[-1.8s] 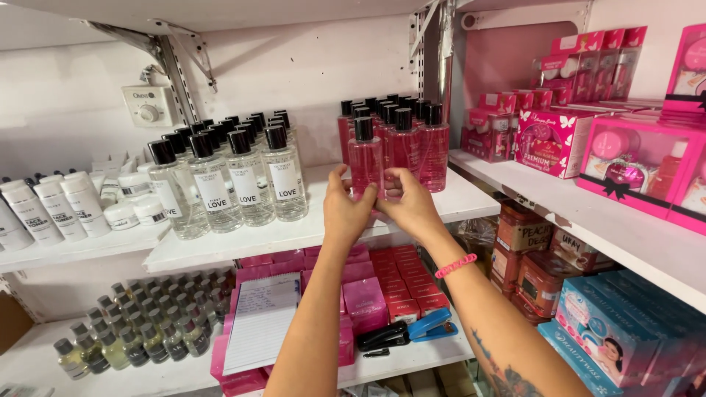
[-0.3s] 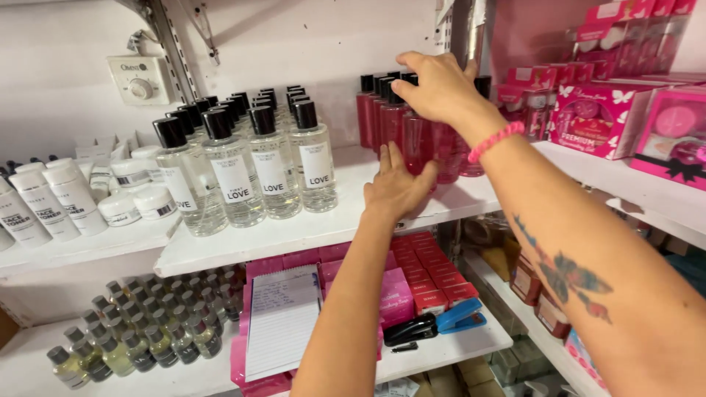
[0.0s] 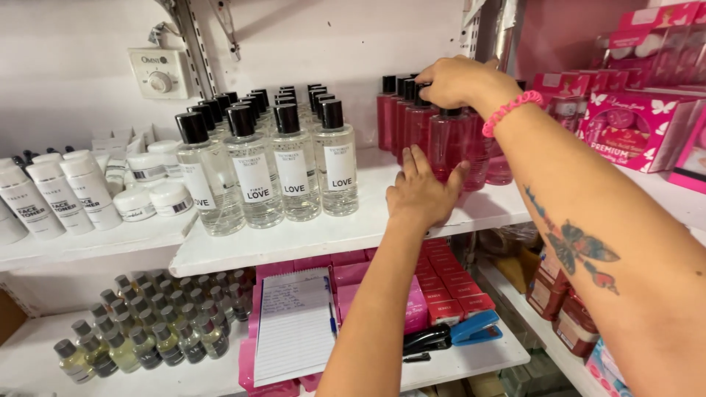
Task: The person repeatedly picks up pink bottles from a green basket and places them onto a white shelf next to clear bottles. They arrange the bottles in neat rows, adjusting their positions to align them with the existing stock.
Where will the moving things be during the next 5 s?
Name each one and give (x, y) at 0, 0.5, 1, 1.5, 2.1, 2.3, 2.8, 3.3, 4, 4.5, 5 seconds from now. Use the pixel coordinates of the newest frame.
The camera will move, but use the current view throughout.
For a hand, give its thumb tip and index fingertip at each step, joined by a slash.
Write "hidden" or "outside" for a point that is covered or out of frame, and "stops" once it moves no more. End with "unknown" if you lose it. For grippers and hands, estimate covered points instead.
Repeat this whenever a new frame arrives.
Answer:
pink bottle with black cap: (447, 141) (452, 165) (452, 165) (452, 165) (452, 165) (452, 165) (452, 165) (452, 165) (452, 165) (452, 165) (448, 152)
left hand: (468, 166)/(411, 147) (445, 147)/(394, 145) (443, 153)/(401, 151) (446, 150)/(402, 145) (454, 151)/(400, 143) (459, 157)/(400, 143) (460, 157)/(401, 144) (463, 157)/(405, 143) (477, 163)/(414, 136) (475, 169)/(416, 137) (470, 166)/(409, 145)
right hand: (425, 96)/(418, 80) (409, 91)/(403, 70) (407, 93)/(400, 86) (395, 100)/(404, 93) (403, 93)/(395, 89) (396, 93)/(401, 96) (394, 93)/(393, 91) (401, 89)/(401, 98) (424, 38)/(417, 32) (517, 132)/(535, 93) (515, 143)/(526, 108)

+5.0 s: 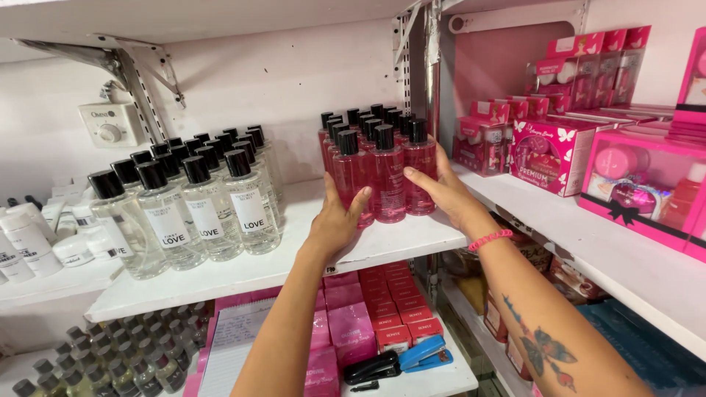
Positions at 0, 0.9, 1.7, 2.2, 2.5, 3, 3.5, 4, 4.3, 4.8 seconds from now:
pink bottle with black cap: (353, 181) (353, 175) hidden hidden hidden hidden hidden hidden hidden (328, 237)
left hand: (369, 193)/(322, 175) (388, 211)/(316, 173) outside outside outside outside outside outside outside outside
right hand: (406, 171)/(424, 136) (398, 198)/(429, 140) outside outside outside outside outside outside outside outside

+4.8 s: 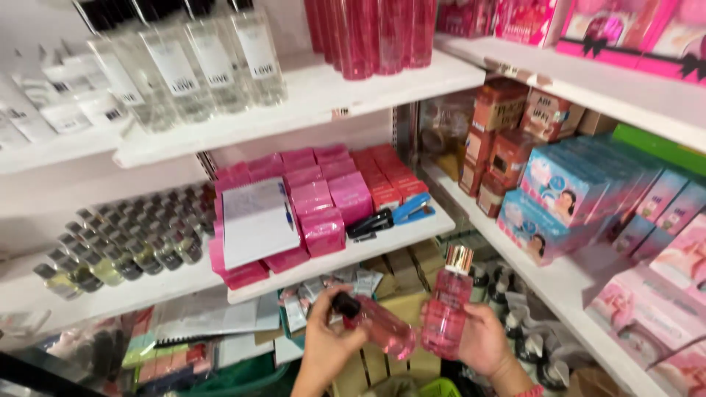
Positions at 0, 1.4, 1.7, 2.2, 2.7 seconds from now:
pink bottle with black cap: (377, 325) (382, 1) (380, 16) (375, 24) (374, 26)
pink bottle with gold cap: (448, 305) (433, 12) (427, 14) stops
left hand: (369, 325)/(352, 290) (403, 38)/outside (396, 45)/(354, 4) (391, 48)/(354, 34) (394, 53)/(352, 41)
right hand: (468, 303)/(433, 296) (440, 26)/outside (421, 35)/outside (424, 39)/(439, 14) (416, 44)/(447, 15)

